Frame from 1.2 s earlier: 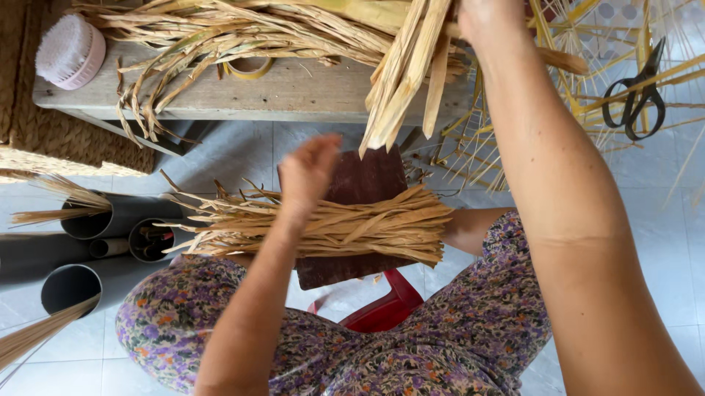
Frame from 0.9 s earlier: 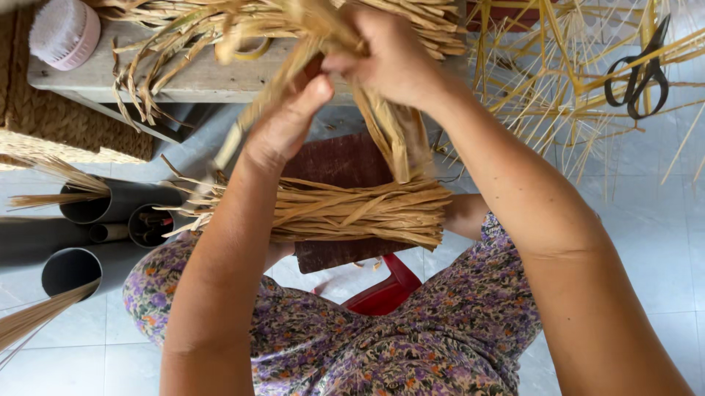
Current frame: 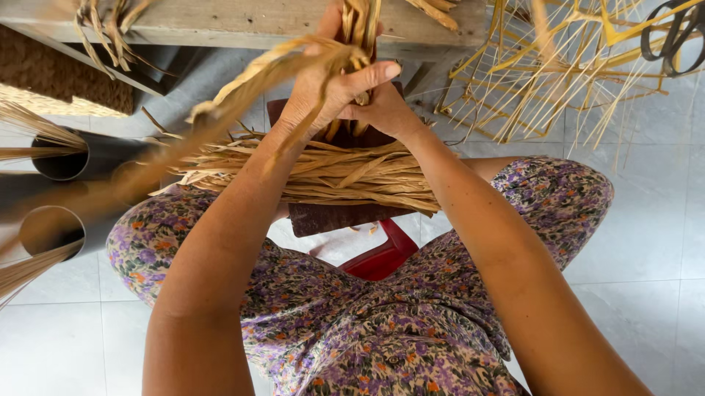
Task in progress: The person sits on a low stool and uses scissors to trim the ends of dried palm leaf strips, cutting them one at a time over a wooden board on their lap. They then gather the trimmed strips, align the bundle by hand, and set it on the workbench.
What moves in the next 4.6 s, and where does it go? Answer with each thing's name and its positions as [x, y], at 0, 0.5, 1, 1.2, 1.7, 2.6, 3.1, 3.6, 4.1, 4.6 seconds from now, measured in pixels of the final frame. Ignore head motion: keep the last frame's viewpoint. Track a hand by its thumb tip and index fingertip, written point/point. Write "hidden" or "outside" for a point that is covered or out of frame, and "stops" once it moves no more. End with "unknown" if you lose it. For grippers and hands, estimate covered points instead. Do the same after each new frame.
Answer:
bunch of dried palm leaf strips: [355, 49] [327, 51] [265, 68] [249, 141] [321, 167] [318, 169] [308, 173] [303, 169] [303, 165] [300, 171]
left hand: [402, 67]/[374, 10] [350, 27]/[354, 28] unknown
right hand: [334, 111]/[340, 72] [328, 129]/[332, 89] [370, 105]/[371, 80] [368, 158]/[377, 135] [388, 177]/[375, 158] [374, 252]/[370, 241] [388, 216]/[388, 209] [405, 204]/[399, 204] [388, 209]/[386, 200] [397, 208]/[398, 145]

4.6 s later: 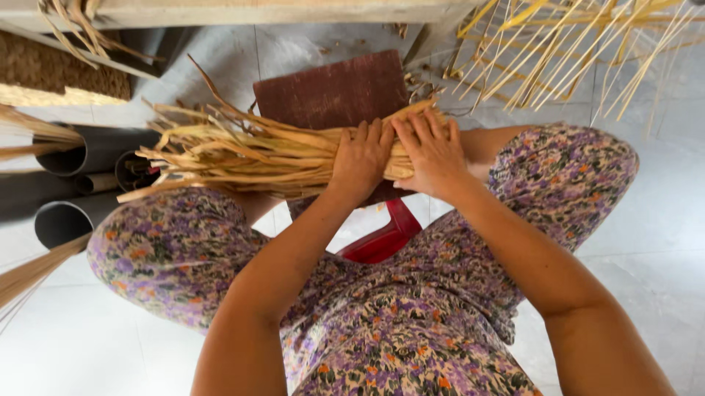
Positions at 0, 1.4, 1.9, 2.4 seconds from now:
left hand: [381, 149]/[387, 120] [387, 152]/[394, 116] [388, 147]/[392, 115] [379, 192]/[392, 101]
right hand: [397, 186]/[394, 119] outside [407, 109]/[405, 92] [421, 169]/[412, 170]

